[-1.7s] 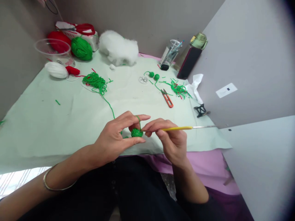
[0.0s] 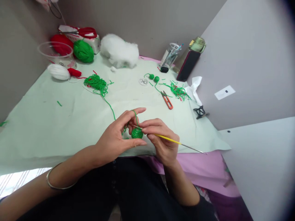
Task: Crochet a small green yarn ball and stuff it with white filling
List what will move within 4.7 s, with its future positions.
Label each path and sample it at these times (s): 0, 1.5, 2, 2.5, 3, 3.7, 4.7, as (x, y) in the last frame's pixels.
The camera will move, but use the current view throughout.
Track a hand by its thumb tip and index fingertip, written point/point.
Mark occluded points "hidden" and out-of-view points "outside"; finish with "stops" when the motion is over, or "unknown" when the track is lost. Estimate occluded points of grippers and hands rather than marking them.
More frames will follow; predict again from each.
yellow-handled crochet hook: (169, 139) (174, 126) (156, 160) (153, 168) (179, 164) (179, 129) (174, 135)
small green crocheted ball: (137, 133) (136, 133) (135, 131) (143, 136) (139, 135) (135, 133) (143, 138)
green yarn strand: (136, 117) (136, 120) (134, 120) (140, 122) (136, 118) (136, 121) (140, 125)
left hand: (149, 141)/(145, 109) (142, 137)/(146, 116) (142, 132)/(142, 114) (144, 137)/(147, 117) (146, 143)/(145, 112) (135, 127)/(147, 119) (146, 142)/(149, 119)
right hand: (147, 135)/(142, 131) (157, 129)/(149, 130) (142, 141)/(133, 136) (142, 144)/(133, 146) (153, 144)/(148, 139) (165, 129)/(159, 129) (154, 130)/(149, 127)

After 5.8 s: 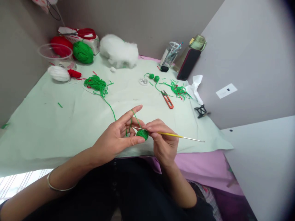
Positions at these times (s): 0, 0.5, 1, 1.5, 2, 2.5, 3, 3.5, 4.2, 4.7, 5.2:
yellow-handled crochet hook: (169, 134) (171, 126) (173, 130) (172, 135) (172, 140) (175, 137) (165, 133) (167, 139) (165, 133) (175, 126) (174, 127)
small green crocheted ball: (142, 134) (141, 134) (139, 136) (137, 129) (137, 130) (138, 130) (138, 130) (134, 129) (137, 129) (130, 133) (135, 132)
green yarn strand: (136, 118) (135, 118) (135, 118) (132, 115) (133, 116) (133, 117) (130, 114) (134, 118) (130, 115) (135, 120) (133, 117)
left hand: (147, 139)/(142, 106) (145, 136)/(140, 108) (139, 130)/(141, 108) (137, 122)/(139, 106) (140, 128)/(138, 105) (138, 126)/(141, 107) (141, 136)/(136, 103) (137, 120)/(142, 113) (140, 130)/(137, 106) (137, 125)/(144, 114) (140, 123)/(140, 108)
right hand: (152, 132)/(147, 131) (156, 126)/(151, 125) (156, 130)/(151, 130) (152, 128)/(147, 125) (151, 132)/(145, 129) (153, 129)/(148, 126) (146, 128)/(141, 125) (147, 130)/(144, 125) (145, 127)/(140, 123) (159, 124)/(152, 123) (154, 124)/(146, 122)

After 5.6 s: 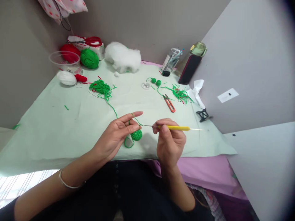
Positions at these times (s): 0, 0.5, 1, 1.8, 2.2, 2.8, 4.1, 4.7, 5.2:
yellow-handled crochet hook: (178, 128) (165, 141) (179, 126) (137, 96) (123, 83) (133, 86) (163, 99) (153, 97) (163, 89)
small green crocheted ball: (136, 134) (139, 135) (136, 136) (122, 96) (113, 84) (122, 88) (138, 108) (126, 102) (130, 103)
orange thread snips: (170, 104) (170, 104) (170, 104) (167, 98) (161, 103) (141, 101) (141, 111) stops
green yarn strand: (136, 119) (139, 119) (138, 118) (123, 124) (120, 119) stops
left hand: (142, 125)/(143, 113) (142, 122)/(144, 113) (143, 125)/(146, 114) (125, 84)/(124, 89) (114, 70)/(115, 76) (124, 76)/(124, 81) (145, 102)/(142, 106) (138, 102)/(137, 104) (134, 97)/(140, 100)
right hand: (158, 125)/(153, 124) (151, 127)/(146, 123) (162, 123)/(156, 123) (168, 102)/(167, 102) (168, 100)/(159, 103) (141, 95)/(139, 104) (156, 89)/(149, 81) (140, 99)/(141, 107) (149, 90)/(148, 97)

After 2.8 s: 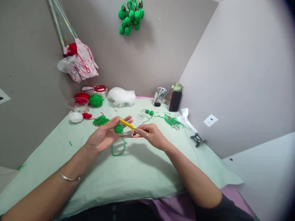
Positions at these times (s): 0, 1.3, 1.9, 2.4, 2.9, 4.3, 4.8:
yellow-handled crochet hook: (127, 124) (154, 130) (145, 129) (151, 123) (152, 122) hidden (120, 147)
small green crocheted ball: (118, 128) (134, 139) (123, 135) (127, 135) (128, 130) (144, 119) (144, 119)
orange thread snips: (134, 134) (148, 140) stops
green yarn strand: (119, 151) (119, 152) (119, 152) (119, 152) (119, 152) (119, 152) (102, 163)
left hand: (120, 118)/(120, 122) (138, 134)/(136, 138) (133, 134)/(132, 136) (129, 130)/(134, 133) (129, 133)/(130, 127) (67, 122)/(68, 123) (89, 136)/(88, 146)
right hand: (134, 130)/(133, 136) (147, 122)/(141, 116) (134, 132)/(136, 138) (140, 124)/(140, 129) (142, 123)/(141, 128) unknown

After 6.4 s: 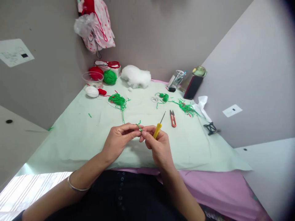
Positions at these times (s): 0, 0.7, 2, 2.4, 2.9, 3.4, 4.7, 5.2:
yellow-handled crochet hook: (157, 131) (161, 129) (155, 133) (154, 135) (170, 140) (162, 160) (172, 135) (172, 134)
green yarn strand: (140, 129) (139, 127) (140, 129) (140, 134) (140, 131) (141, 132) (146, 141) (146, 139)
left hand: (144, 132)/(143, 130) (142, 130)/(144, 125) (143, 134)/(146, 126) (142, 133)/(143, 125) (141, 131)/(141, 121) (144, 132)/(144, 121) (147, 145)/(151, 137) (147, 140)/(151, 136)
right hand: (142, 130)/(141, 131) (152, 126)/(144, 126) (142, 132)/(142, 135) (145, 132)/(141, 140) (166, 135)/(155, 135) (150, 143)/(146, 138) (164, 135)/(154, 142) (161, 135)/(155, 138)

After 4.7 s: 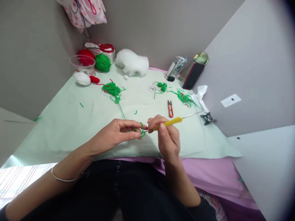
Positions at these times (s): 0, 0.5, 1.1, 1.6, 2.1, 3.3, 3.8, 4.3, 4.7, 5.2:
yellow-handled crochet hook: (169, 123) (169, 122) (172, 132) (177, 126) (176, 128) (173, 138) (174, 126) (183, 126) (177, 118) (169, 148)
green yarn strand: (142, 131) (142, 129) (142, 124) (144, 123) (143, 126) (147, 121) (148, 121) (144, 118) (146, 120) (145, 121)
left hand: (142, 134)/(147, 127) (142, 129)/(147, 125) (147, 131)/(149, 112) (134, 122)/(131, 120) (122, 90)/(145, 102) (151, 120)/(153, 112) (153, 123)/(151, 109) (147, 120)/(151, 111) (149, 122)/(152, 111) (149, 123)/(149, 109)
right hand: (160, 124)/(149, 131) (157, 124)/(151, 127) (153, 126)/(147, 124) (161, 122)/(156, 120) (161, 124)/(156, 125) (156, 126)/(152, 120) (156, 121)/(150, 119) (162, 121)/(156, 120) (162, 117)/(155, 118) (150, 130)/(143, 125)

